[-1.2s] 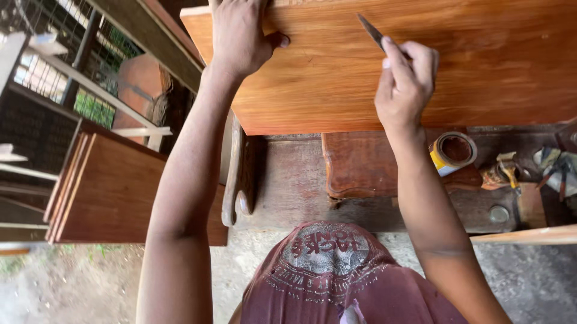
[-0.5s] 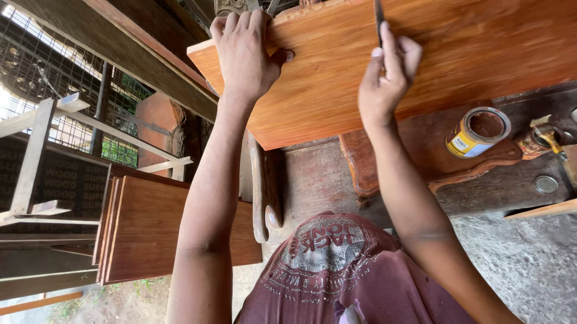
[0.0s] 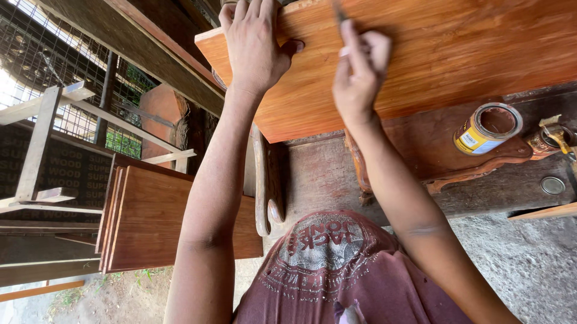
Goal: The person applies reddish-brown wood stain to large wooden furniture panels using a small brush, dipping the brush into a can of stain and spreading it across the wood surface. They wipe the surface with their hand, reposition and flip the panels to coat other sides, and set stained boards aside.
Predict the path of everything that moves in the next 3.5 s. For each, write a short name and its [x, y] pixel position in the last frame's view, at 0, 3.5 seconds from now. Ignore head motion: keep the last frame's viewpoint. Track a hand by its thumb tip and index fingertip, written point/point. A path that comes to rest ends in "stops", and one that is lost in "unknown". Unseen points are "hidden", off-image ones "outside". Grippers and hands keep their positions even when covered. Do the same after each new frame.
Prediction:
large stained wooden panel: [410, 52] [433, 49]
narrow metal putty knife: [344, 27] outside
left hand: [299, 43]/outside [441, 1]/outside
right hand: [349, 52]/[352, 24] [576, 96]/[572, 89]

